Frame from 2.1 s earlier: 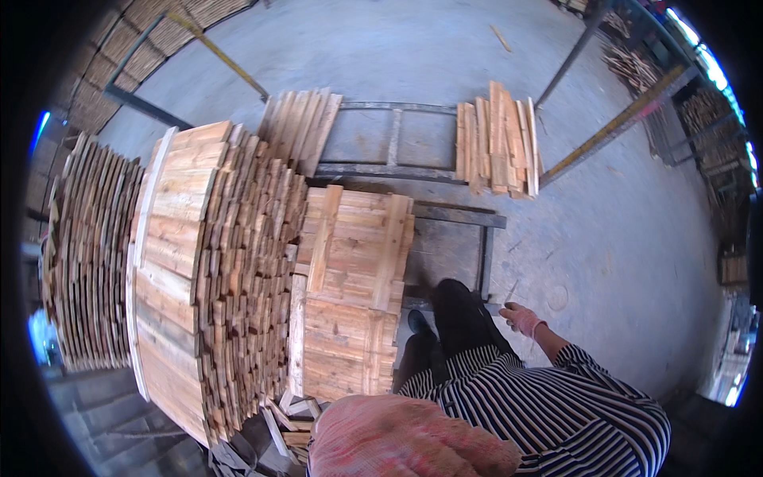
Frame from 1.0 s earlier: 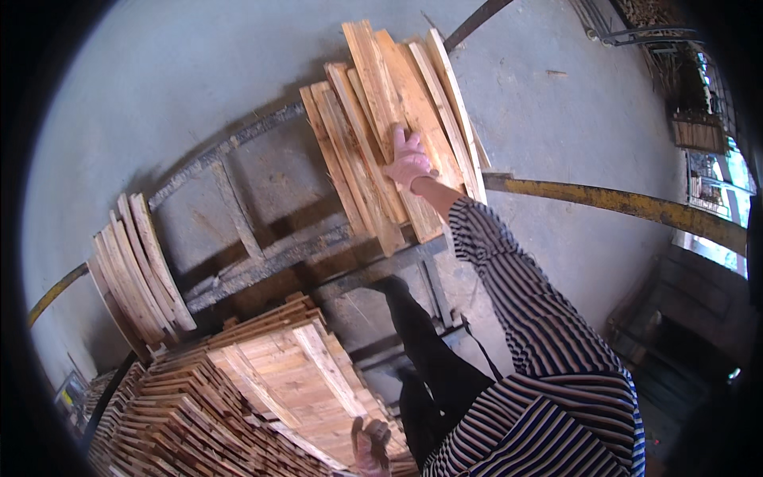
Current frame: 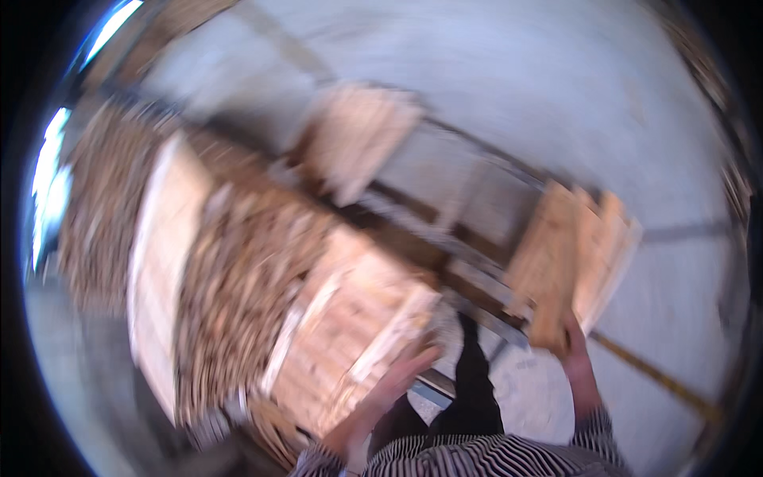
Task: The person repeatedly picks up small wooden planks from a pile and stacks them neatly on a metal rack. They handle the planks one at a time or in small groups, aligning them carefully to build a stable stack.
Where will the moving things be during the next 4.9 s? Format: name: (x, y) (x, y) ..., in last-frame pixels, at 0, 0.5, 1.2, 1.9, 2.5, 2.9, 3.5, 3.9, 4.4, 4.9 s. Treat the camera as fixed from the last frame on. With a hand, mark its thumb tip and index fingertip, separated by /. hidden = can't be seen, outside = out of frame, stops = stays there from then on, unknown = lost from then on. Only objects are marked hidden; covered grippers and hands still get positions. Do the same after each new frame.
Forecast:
wooden plank: (551, 268) (203, 375) (156, 380) (169, 340) hidden hidden hidden hidden hidden hidden
wooden plank: (558, 265) (267, 306) (186, 251) (185, 270) hidden hidden hidden hidden hidden hidden
wooden plank: hidden hidden hidden hidden (586, 276) (586, 276) (592, 271) (590, 269) (561, 318) (386, 313)
wooden plank: hidden hidden hidden hidden (616, 273) (615, 264) (623, 271) (591, 276) (574, 322) (415, 305)
wooden plank: hidden hidden hidden hidden hidden hidden (592, 280) (579, 282) (555, 332) (407, 307)
left hand: (439, 348)/(439, 335) (301, 370)/(287, 338) (183, 378)/(162, 354) (186, 351)/(172, 328) (348, 382)/(336, 355) (496, 345)/(490, 331) (566, 337)/(550, 323) (544, 329)/(538, 312) (533, 378)/(531, 373) (420, 334)/(434, 313)
right hand: (559, 327)/(551, 309) (327, 397)/(318, 337) (197, 255)/(176, 233) (193, 251)/(179, 239) (522, 350)/(537, 343) (575, 310)/(601, 307) (599, 321)/(615, 308) (566, 314)/(567, 310) (559, 374)/(557, 362) (442, 374)/(461, 310)

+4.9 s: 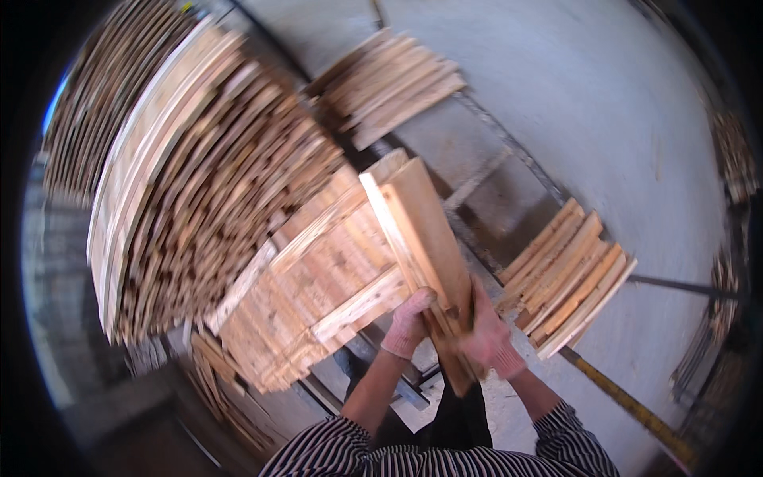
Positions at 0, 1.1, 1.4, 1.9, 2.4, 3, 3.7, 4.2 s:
wooden plank: (403, 256) (232, 355) (226, 355) (224, 358) (234, 349) stops
wooden plank: (435, 256) (271, 312) (284, 300) (249, 341) (244, 346) stops
wooden plank: (418, 259) (269, 321) (281, 312) (274, 314) (281, 301) (255, 335) stops
left hand: (427, 294)/(439, 275) (247, 338)/(244, 346) (240, 335)/(231, 346) (231, 339)/(226, 339) (242, 343)/(245, 340) (234, 334)/(224, 329) (437, 327)/(430, 308) (508, 311)/(503, 306)
right hand: (440, 347)/(472, 278) (272, 327)/(279, 297) (288, 315)/(289, 287) (249, 349)/(247, 324) (284, 322)/(287, 299) (283, 345)/(289, 322) (531, 295)/(554, 299) (532, 283)/(562, 285)

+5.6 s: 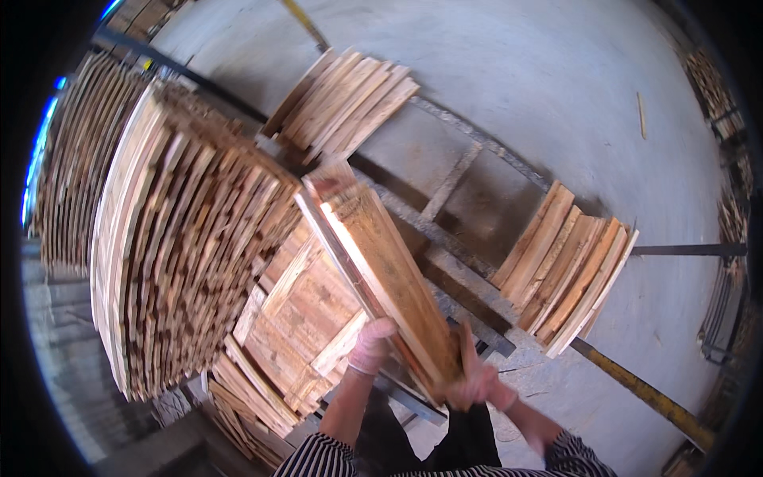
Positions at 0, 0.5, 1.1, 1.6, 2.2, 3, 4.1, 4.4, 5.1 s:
bunch of wooden planks: (384, 286) (314, 320) (283, 354) (293, 338) (293, 338) (293, 338) (311, 313) (279, 351) (277, 359)
left hand: (386, 327)/(402, 305) (307, 324)/(294, 296) (265, 356)/(273, 347) (251, 386)/(246, 387) (252, 391)/(252, 395) stops
right hand: (426, 389)/(456, 322) (309, 319)/(304, 289) (285, 362)/(280, 319) (268, 374)/(265, 353) (269, 390)/(267, 371) (261, 377)/(257, 361) (307, 319)/(304, 294) (269, 359)/(267, 335) (316, 319)/(309, 296)

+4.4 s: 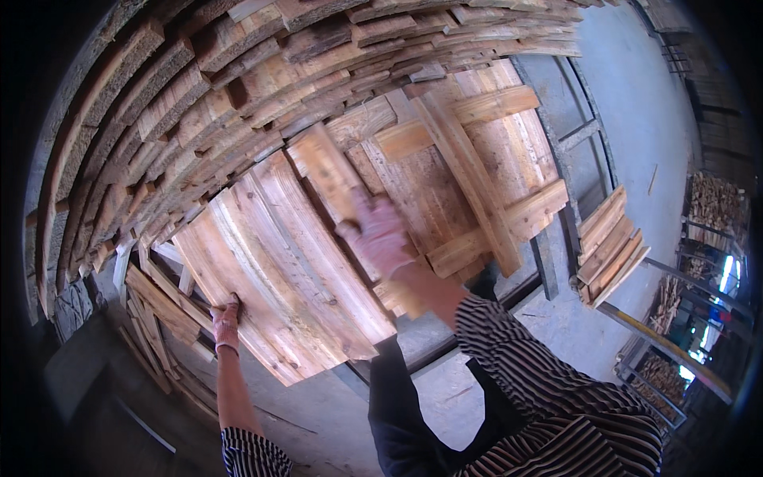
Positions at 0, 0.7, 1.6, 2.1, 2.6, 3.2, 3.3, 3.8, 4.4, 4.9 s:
bunch of wooden planks: (364, 221) (342, 235) stops
bunch of wooden planks: (601, 217) (601, 217) (601, 217) (603, 214) (604, 224) (585, 221) (562, 231) (397, 223) (423, 187) (447, 188)
left hand: (233, 295)/(225, 301) (236, 293)/(229, 297) (417, 234)/(389, 206) (587, 226)/(582, 210) (593, 238)/(585, 234) (578, 211)/(556, 207) (544, 201)/(516, 201) (363, 234)/(363, 229) (390, 217)/(334, 183) (348, 208)/(299, 182)
right hand: (346, 231)/(365, 184) (459, 189)/(475, 155) (512, 239)/(523, 224) (595, 232)/(599, 237) (604, 233)/(593, 235) (579, 257)/(573, 218) (556, 260)/(554, 216) (401, 207)/(420, 164) (430, 191)/(441, 157) (507, 218)/(512, 192)

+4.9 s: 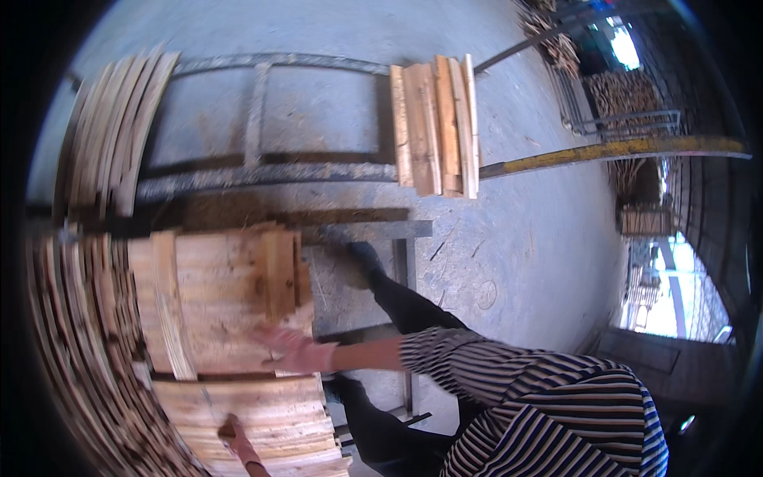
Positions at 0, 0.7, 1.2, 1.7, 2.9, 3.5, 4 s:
bunch of wooden planks: (420, 129) (405, 125) (416, 137) (276, 344) (220, 344) (217, 359) (217, 359)
bunch of wooden planks: (451, 124) (451, 124) (451, 124) (451, 124) (451, 124) (461, 117) (469, 133)
left hand: (241, 418)/(218, 433) (396, 201)/(375, 197) (390, 167)/(379, 163) (234, 334)/(245, 318) (266, 378)/(248, 370) (274, 371)/(233, 382) (434, 192)/(410, 193)
right hand: (269, 366)/(252, 330) (399, 193)/(424, 180) (441, 209)/(431, 190) (309, 359)/(283, 319) (211, 348)/(200, 333) (441, 179)/(473, 161) (472, 179)/(470, 169)

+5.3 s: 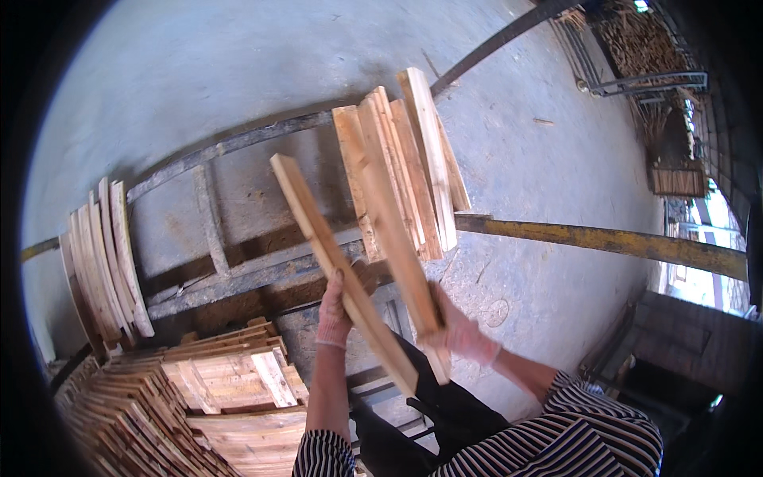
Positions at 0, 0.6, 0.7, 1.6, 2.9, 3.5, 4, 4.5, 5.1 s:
bunch of wooden planks: (376, 262) (254, 424) (255, 436) (243, 431) (238, 401) stops
bunch of wooden planks: (381, 173) (381, 173) (381, 173) (381, 173) (381, 173) (381, 173) (377, 177) (387, 195) (350, 344)
left hand: (333, 277)/(348, 263) (274, 426)/(273, 403) (275, 448)/(273, 424) (273, 454)/(270, 435) outside/(332, 466) (329, 450)/(330, 439) (336, 327)/(328, 317) (368, 228)/(370, 225) (334, 348)/(360, 325)
right hand: (414, 343)/(431, 280) (295, 416)/(270, 377) (284, 416)/(260, 386) (249, 420)/(226, 394) outside/(257, 476) (360, 335)/(361, 306) (381, 224)/(409, 208) (414, 228)/(411, 217) (421, 383)/(399, 350)

